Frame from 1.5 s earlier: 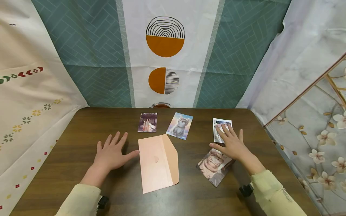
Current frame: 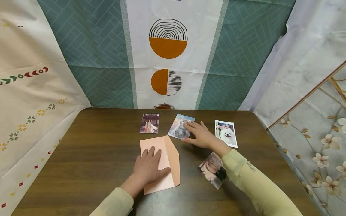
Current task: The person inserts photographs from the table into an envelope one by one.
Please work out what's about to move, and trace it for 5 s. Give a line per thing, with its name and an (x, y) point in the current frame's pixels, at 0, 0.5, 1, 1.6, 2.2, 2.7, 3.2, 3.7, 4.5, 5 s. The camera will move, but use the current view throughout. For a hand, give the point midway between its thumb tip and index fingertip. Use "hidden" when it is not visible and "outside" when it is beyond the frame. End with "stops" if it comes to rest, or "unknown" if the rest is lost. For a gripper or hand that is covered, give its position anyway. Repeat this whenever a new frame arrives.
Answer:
pink envelope: (159, 164) (155, 164) (150, 164) (146, 163) (143, 159) (142, 158) (141, 158) (140, 157) stops
photo of a woman in a dress: (150, 123) (150, 123) (150, 123) (150, 123) (151, 123) (156, 123) stops
left hand: (163, 160) (160, 161) (155, 161) (149, 160) (140, 156) (135, 156) (133, 157) (133, 156) stops
right hand: (182, 132) (172, 132) (164, 130) (156, 130) (157, 131) (162, 131) (164, 131) unknown

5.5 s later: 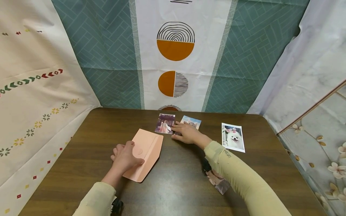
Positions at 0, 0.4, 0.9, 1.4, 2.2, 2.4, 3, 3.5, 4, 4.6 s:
pink envelope: (143, 155) (142, 155) (142, 151) (141, 146) (139, 144) (139, 144) (140, 143) (140, 144) (140, 144) hidden
left hand: (136, 153) (136, 153) (136, 149) (136, 145) (134, 144) (135, 144) (137, 143) stops

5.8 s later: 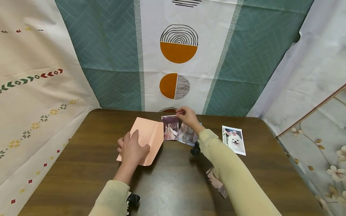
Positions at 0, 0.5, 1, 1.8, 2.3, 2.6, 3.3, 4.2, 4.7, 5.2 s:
pink envelope: (142, 141) (145, 140) (147, 138) (149, 136) (150, 135) (150, 135) (152, 135) (153, 135) stops
photo of a woman in a dress: (170, 127) (179, 125) (178, 131) (173, 136) (168, 134) (167, 134) (165, 132) stops
left hand: (140, 138) (142, 137) (144, 135) (147, 136) (149, 136) (149, 135) (151, 135) stops
right hand: (175, 114) (186, 112) (185, 117) (176, 121) (172, 119) (171, 119) (167, 118) stops

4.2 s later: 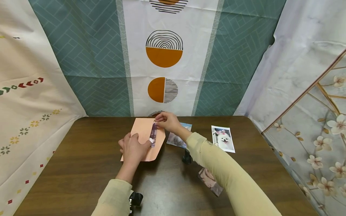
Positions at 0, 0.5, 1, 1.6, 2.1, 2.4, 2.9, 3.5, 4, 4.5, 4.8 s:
right hand: (154, 122) (155, 121) (155, 122) (154, 122) (156, 121) (156, 121) (156, 125) (157, 124) (171, 115) (184, 113) (189, 116)

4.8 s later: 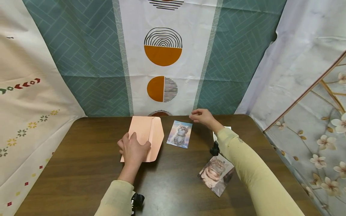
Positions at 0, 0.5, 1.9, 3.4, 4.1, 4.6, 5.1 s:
blue photo of a gray kitten: (180, 134) (180, 134) (179, 134) (177, 130) (167, 137) (162, 135) (158, 134)
right hand: (189, 115) (191, 119) (188, 122) (184, 112) (172, 118) (167, 117) (162, 117)

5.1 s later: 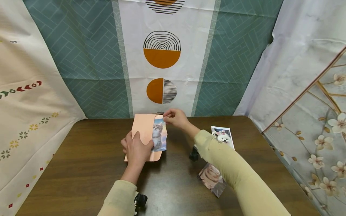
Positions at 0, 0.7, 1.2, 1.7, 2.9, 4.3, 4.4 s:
right hand: (162, 118) (159, 119) (157, 119) (160, 123) (155, 125) (194, 118) (198, 118)

